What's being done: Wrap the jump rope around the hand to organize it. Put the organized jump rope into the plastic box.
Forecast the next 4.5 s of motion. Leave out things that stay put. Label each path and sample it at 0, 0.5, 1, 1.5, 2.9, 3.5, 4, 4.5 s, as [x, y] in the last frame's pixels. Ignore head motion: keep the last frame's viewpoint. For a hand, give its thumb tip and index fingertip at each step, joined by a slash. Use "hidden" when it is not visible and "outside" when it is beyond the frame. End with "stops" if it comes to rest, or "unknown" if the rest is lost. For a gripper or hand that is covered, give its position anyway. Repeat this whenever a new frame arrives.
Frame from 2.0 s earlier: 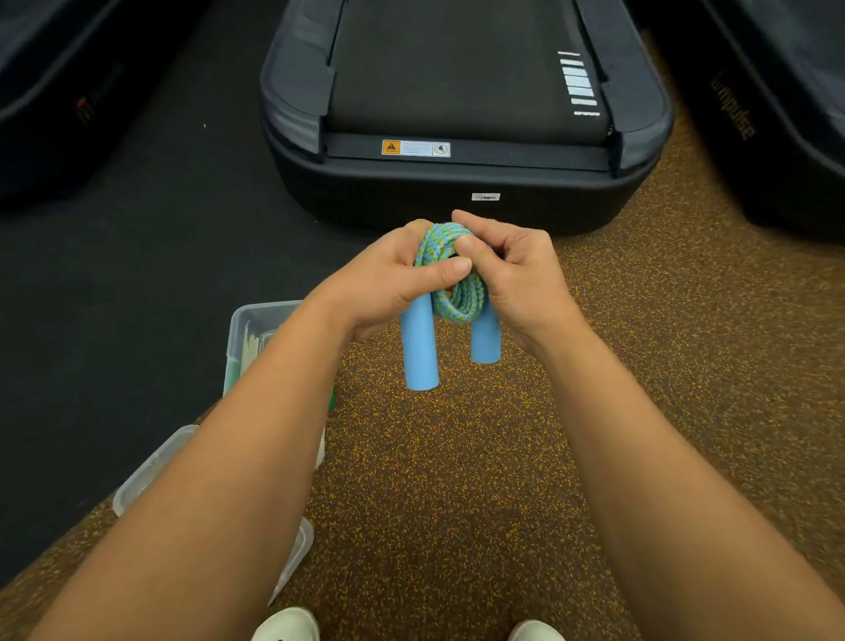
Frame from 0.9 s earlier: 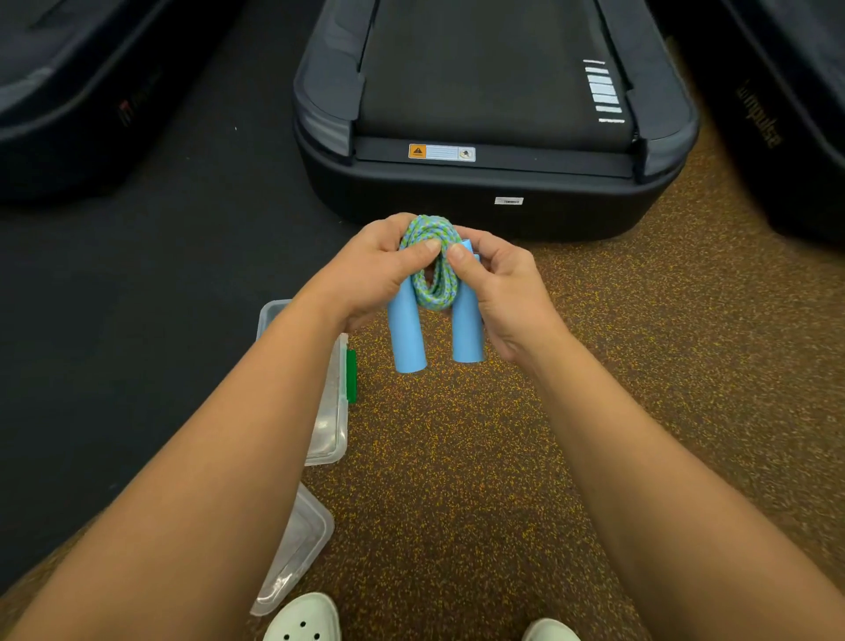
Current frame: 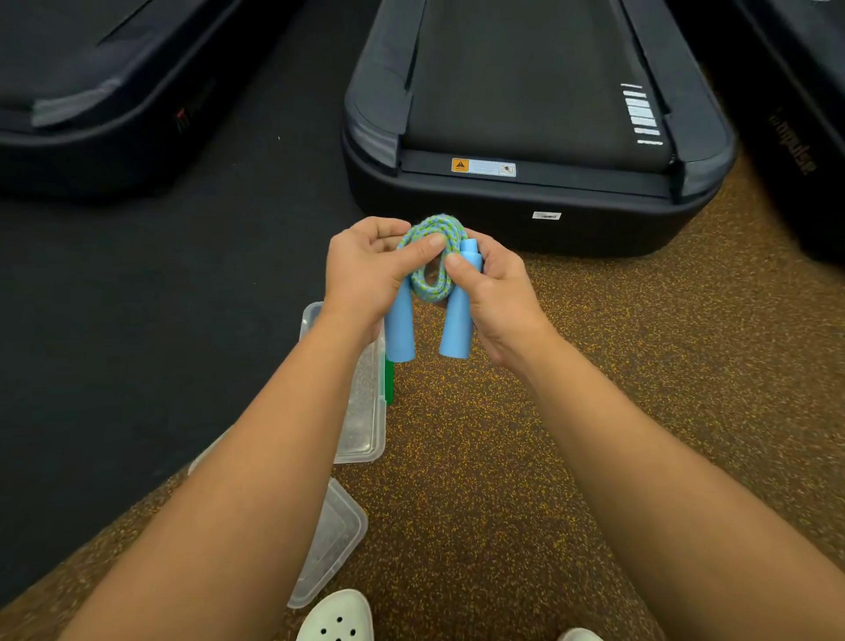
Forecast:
jump rope with blue handles: [434, 275] [411, 271] [379, 293] [356, 327] [345, 370] [342, 365] [340, 377] [341, 381]
left hand: [442, 244]/[416, 235] [401, 277]/[410, 236] [367, 292]/[380, 263] [344, 326]/[351, 301] [338, 379]/[340, 361] [337, 376]/[327, 350] [326, 367]/[331, 351] [268, 370]/[278, 380]
right hand: [441, 259]/[440, 238] [426, 254]/[422, 238] [389, 284]/[385, 268] [364, 316]/[363, 309] [340, 379]/[361, 358] [346, 376]/[362, 341] [345, 374]/[343, 354] [338, 358]/[337, 368]

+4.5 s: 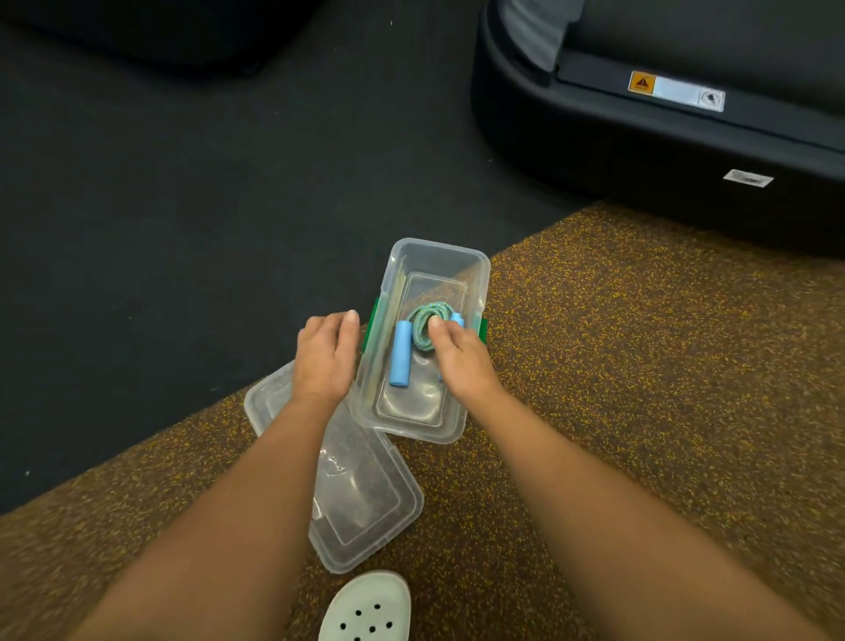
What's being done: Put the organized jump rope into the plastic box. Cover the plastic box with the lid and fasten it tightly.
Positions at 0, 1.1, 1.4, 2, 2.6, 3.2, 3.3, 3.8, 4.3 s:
clear plastic lid: [341, 465] [336, 455] [334, 454] [335, 465] [298, 449] [274, 383] [289, 374] [390, 350] [425, 329]
left hand: [349, 313]/[355, 325] [295, 391]/[285, 400] [286, 407]/[252, 425] [271, 421]/[265, 435] [240, 398]/[234, 399] [192, 326]/[191, 331] [207, 316]/[209, 321] [331, 285]/[339, 285] [375, 329]/[372, 307]
right hand: [434, 317]/[425, 326] [369, 484]/[382, 464] [381, 490]/[385, 441] [367, 487]/[381, 437] [328, 487]/[332, 445] [333, 408]/[351, 371] [343, 392]/[364, 356] [438, 364]/[434, 322] [468, 348]/[473, 319]

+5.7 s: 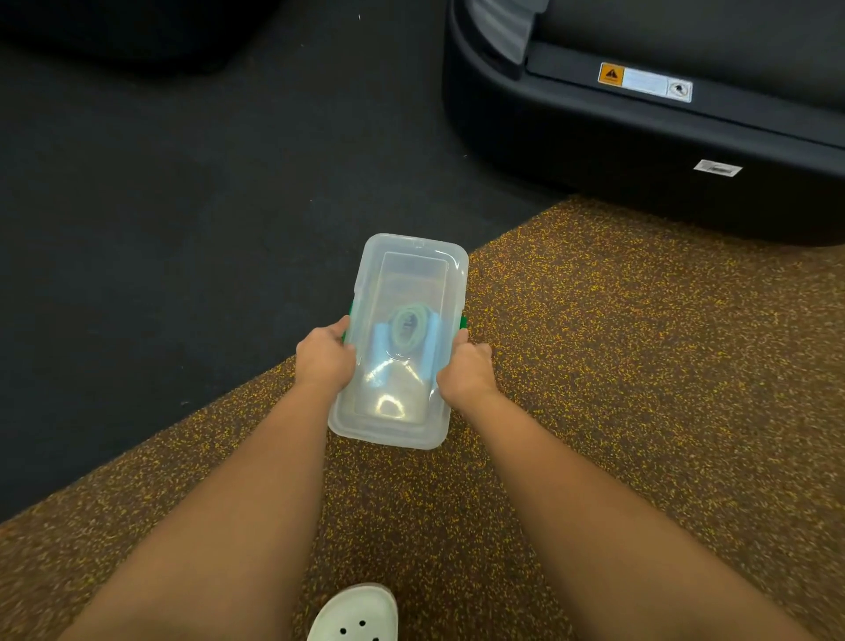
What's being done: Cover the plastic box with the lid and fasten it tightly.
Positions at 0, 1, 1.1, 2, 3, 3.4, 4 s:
jump rope with blue handles: [407, 340] [407, 340] [407, 340] [530, 394] [565, 430] stops
clear plastic box with green latches: [404, 345] [406, 345] [410, 344] [544, 401] [584, 434] stops
clear plastic lid: [403, 340] [405, 341] [410, 340] [545, 395] [585, 429] stops
left hand: [346, 342]/[343, 314] [345, 359]/[354, 350] [349, 358]/[359, 348] [475, 351]/[494, 333] [536, 392]/[568, 347] [535, 396]/[541, 336] [517, 398]/[489, 346]
right hand: [452, 371]/[465, 333] [453, 373]/[445, 361] [449, 376]/[443, 367] [531, 463]/[529, 435] [525, 474]/[531, 459] [538, 474]/[540, 468] [577, 479]/[584, 485]

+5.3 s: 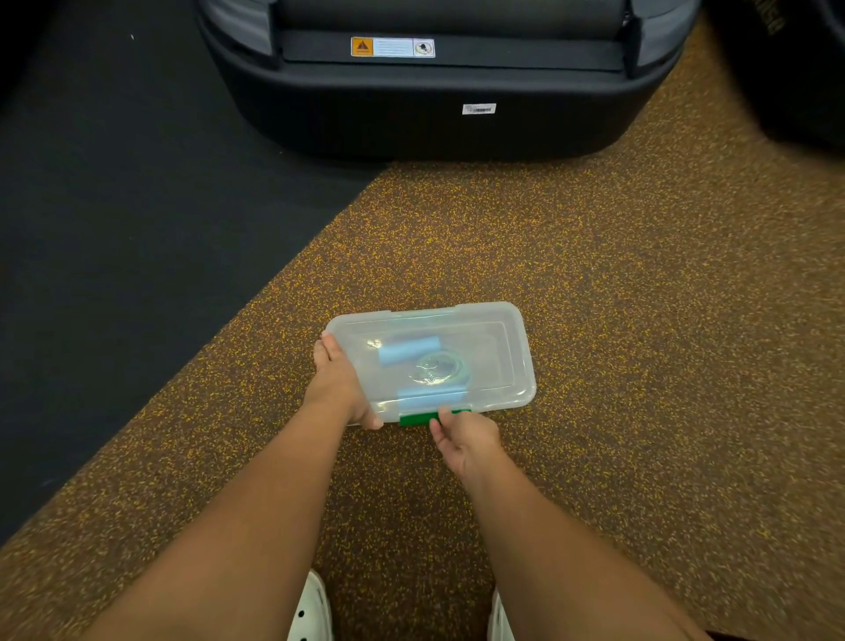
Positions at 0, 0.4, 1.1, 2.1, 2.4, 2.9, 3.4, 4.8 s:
left hand: [378, 426]/[322, 334] [378, 426]/[322, 334] [380, 425]/[322, 332] [377, 402]/[325, 315] [376, 404]/[325, 314] [378, 405]/[325, 314] [378, 405]/[324, 314] [376, 388]/[336, 296]
right hand: [435, 416]/[445, 408] [433, 413]/[440, 405] [449, 411]/[454, 415] [426, 304]/[449, 306] [419, 304]/[446, 306] [425, 313]/[420, 302] [435, 313]/[421, 302] [532, 336]/[532, 309]

